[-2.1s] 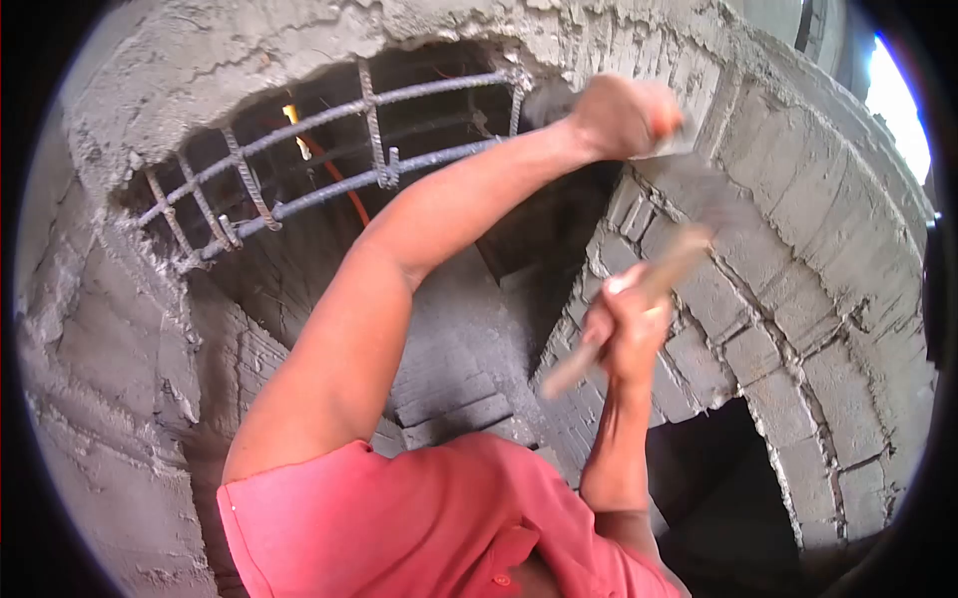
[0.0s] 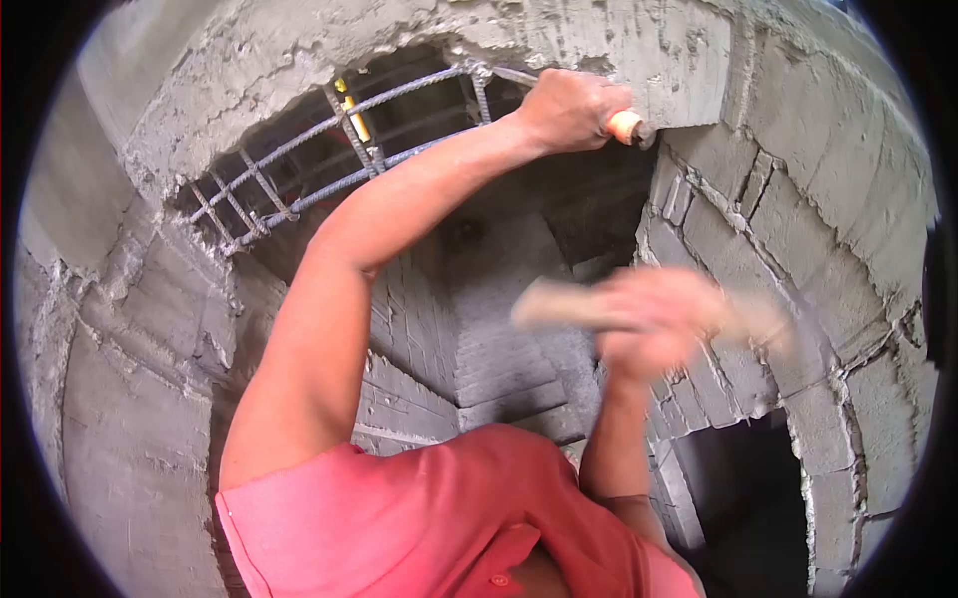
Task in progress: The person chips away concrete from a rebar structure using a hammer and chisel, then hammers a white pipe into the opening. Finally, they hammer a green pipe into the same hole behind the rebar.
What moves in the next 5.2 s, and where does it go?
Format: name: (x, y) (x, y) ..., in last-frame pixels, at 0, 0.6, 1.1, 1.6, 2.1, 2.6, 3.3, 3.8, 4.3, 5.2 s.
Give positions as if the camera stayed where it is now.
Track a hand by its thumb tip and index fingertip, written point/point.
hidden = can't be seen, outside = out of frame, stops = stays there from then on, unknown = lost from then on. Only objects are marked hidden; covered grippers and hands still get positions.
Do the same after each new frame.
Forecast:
claw hammer with wooden handle: (696, 314) (661, 284) (697, 333) (677, 340) (681, 378) (665, 422) (646, 399) (677, 440) (553, 304) (606, 332)
chisel with orange handle: (587, 109) (587, 107) (583, 118) (567, 125) (576, 155) (576, 121) (567, 139) (567, 131) (564, 136) (574, 128)
left hand: (620, 113)/(612, 106) (611, 117)/(610, 109) (609, 127)/(604, 117) (587, 138)/(589, 126) (601, 173)/(600, 158) (611, 135)/(602, 123) (592, 157)/(587, 146) (605, 149)/(586, 134) (602, 155)/(578, 141) (590, 150)/(588, 135)
right hand: (673, 292)/(674, 293) (689, 319)/(683, 311) (680, 317)/(672, 321) (666, 311)/(660, 319) (642, 358)/(649, 367) (662, 393)/(647, 398) (635, 377)/(629, 379) (679, 447)/(681, 416) (529, 291)/(536, 294) (635, 369)/(624, 374)

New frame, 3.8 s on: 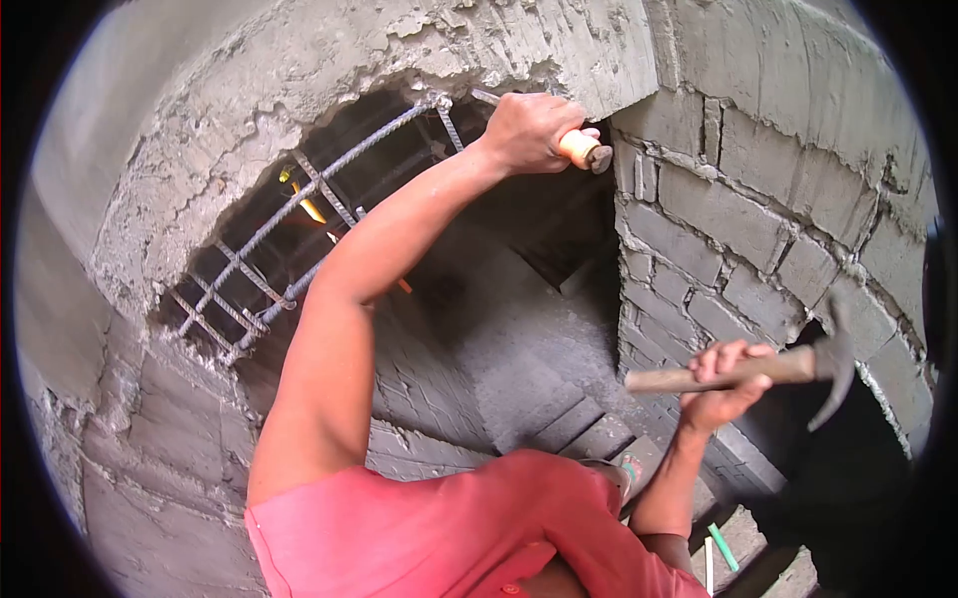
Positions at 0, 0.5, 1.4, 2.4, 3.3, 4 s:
claw hammer with wooden handle: (760, 369) (597, 298) (655, 305) (711, 339) (736, 365) (698, 330)
chisel with orange handle: (548, 132) (547, 138) (552, 128) (548, 133) (531, 155) (550, 147)
left hand: (588, 137)/(567, 129) (587, 144)/(561, 137) (573, 144)/(567, 130) (563, 146)/(559, 133) (552, 170)/(547, 156) (596, 149)/(567, 141)
right hand: (767, 373)/(752, 348) (570, 294)/(577, 295) (697, 326)/(687, 335) (750, 355)/(733, 361) (764, 355)/(748, 364) (673, 329)/(674, 328)

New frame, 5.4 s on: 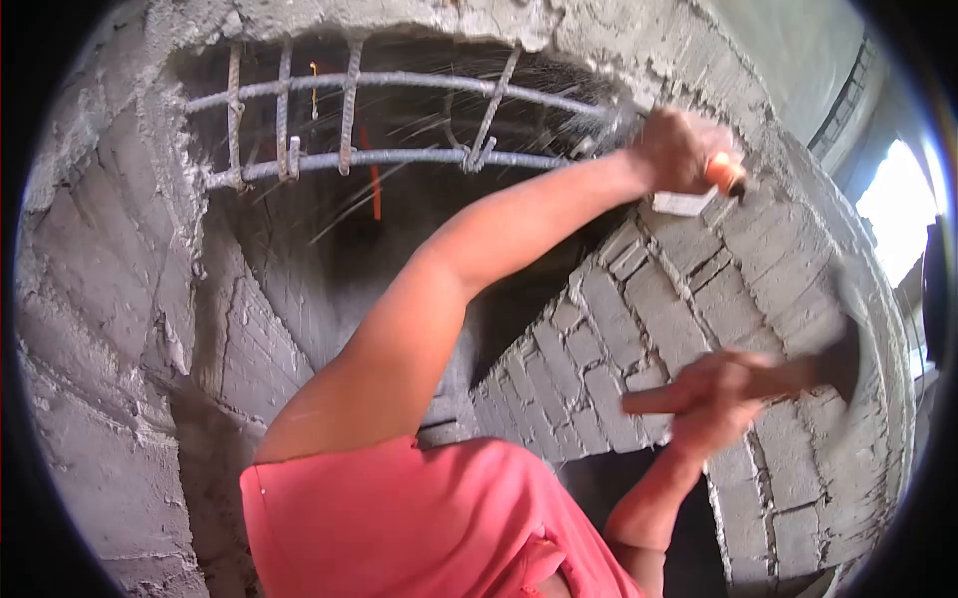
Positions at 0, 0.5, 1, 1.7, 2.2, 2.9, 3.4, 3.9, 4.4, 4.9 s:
claw hammer with wooden handle: (763, 381) (749, 304) (740, 295) (786, 362) (726, 338) (818, 459) (715, 481) (705, 455) (656, 372) (690, 428)
chisel with orange handle: (692, 154) (690, 116) (684, 118) (680, 126) (675, 120) (668, 132) (706, 185) (687, 186) (633, 179) (652, 160)
left hand: (733, 161)/(709, 153) (722, 112)/(705, 111) (718, 118)/(705, 114) (719, 130)/(702, 122) (719, 123)/(698, 117) (719, 141)/(691, 132) (753, 216)/(728, 192) (716, 208)/(703, 188) (684, 195)/(650, 177) (695, 178)/(664, 163)
right hand: (738, 360)/(721, 366) (721, 338)/(710, 328) (698, 328)/(711, 328) (763, 353)/(753, 354) (695, 331)/(702, 332) (828, 424)/(812, 436) (700, 452)/(693, 450) (699, 434)/(682, 426) (644, 399)/(620, 368) (680, 469)/(665, 390)

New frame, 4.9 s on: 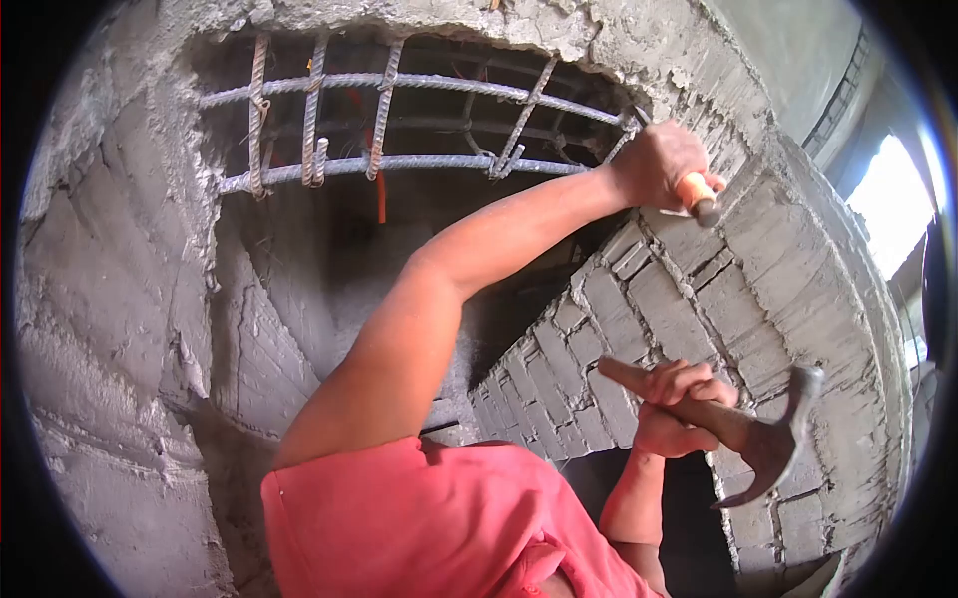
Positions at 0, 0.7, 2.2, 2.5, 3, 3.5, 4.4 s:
claw hammer with wooden handle: (721, 420) (702, 442) (814, 463) (728, 386) (720, 383) (706, 377) (696, 337)
left hand: (717, 190)/(690, 176) (702, 187)/(675, 169) (706, 163)/(681, 155) stops
right hand: (715, 457)/(696, 387) (697, 497)/(696, 409) (802, 584)/(801, 539) (704, 411)/(703, 358) (703, 410)/(692, 355) (696, 417)/(671, 349) (717, 360)/(679, 346)

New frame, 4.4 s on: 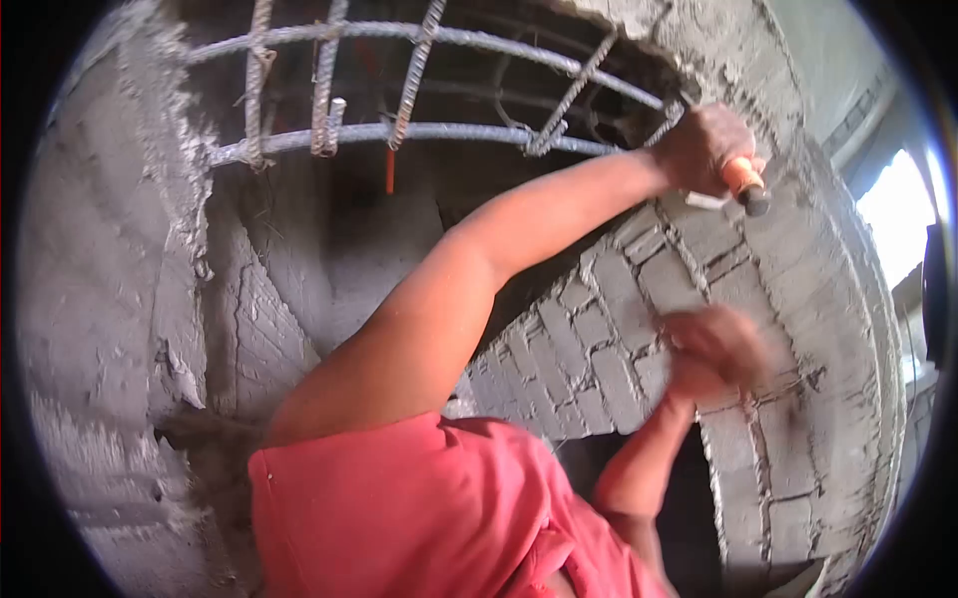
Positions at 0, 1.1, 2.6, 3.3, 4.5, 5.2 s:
claw hammer with wooden handle: (741, 351) (705, 346) (782, 452) (662, 467) (655, 372) (680, 407)
chisel with orange handle: (724, 158) (732, 153) (726, 149) (723, 124) (698, 295) (716, 316)
left hand: (756, 172)/(736, 158) (759, 165)/(739, 153) (758, 158)/(737, 148) (758, 139)/(736, 124) (715, 300)/(706, 296) (733, 319)/(723, 312)
right hand: (760, 378)/(722, 358) (733, 366)/(680, 336) (776, 403)/(767, 396) (647, 429)/(645, 434) (643, 380)/(640, 376) (665, 407)/(662, 407)

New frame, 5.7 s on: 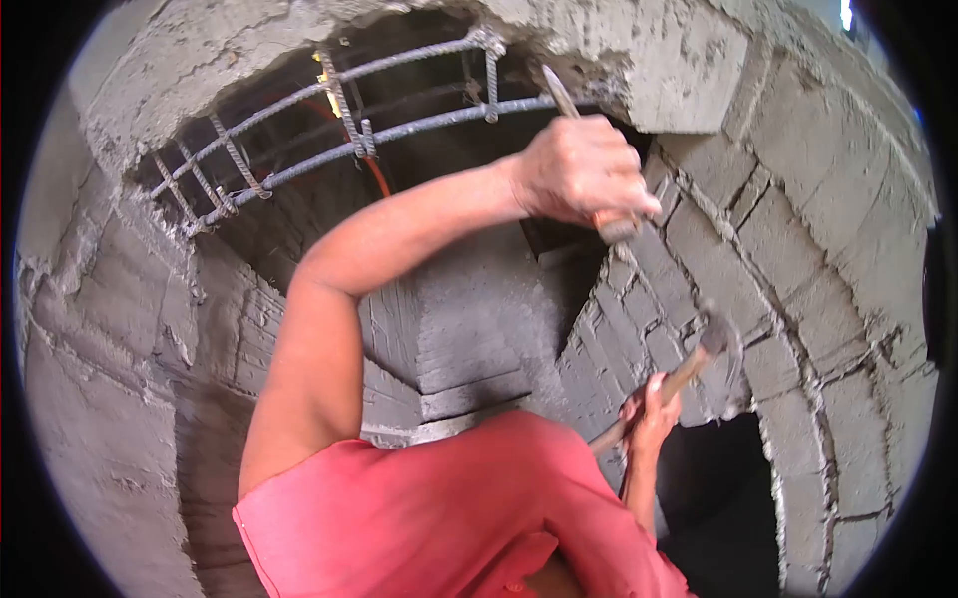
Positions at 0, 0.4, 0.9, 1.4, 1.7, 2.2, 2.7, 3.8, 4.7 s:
claw hammer with wooden handle: (674, 384) (673, 364) (671, 375) (645, 405) (633, 420) (626, 470) (598, 580) (542, 570) (653, 448)
chisel with orange handle: (593, 167) (597, 133) (545, 32) (481, 3) (513, 56) (611, 414) (605, 554) outside hidden
short white pipe: hidden hidden hidden hidden hidden (585, 588) (585, 588) (572, 581) (673, 418)
left hand: (644, 210)/(630, 195) (655, 170)/(653, 161) (630, 16)/(585, 11) outside (590, 64)/(550, 56) (647, 384)/(630, 400) (636, 494)/(625, 492) (476, 422)/(471, 413) (623, 443)/(644, 419)
right hand: (658, 375)/(651, 383) (650, 358)/(643, 365) (674, 373)/(648, 363) (645, 410)/(620, 393) (611, 404)/(612, 405) (618, 466)/(626, 470) (602, 579)/(606, 580) (579, 569)/(573, 582) (647, 416)/(651, 418)

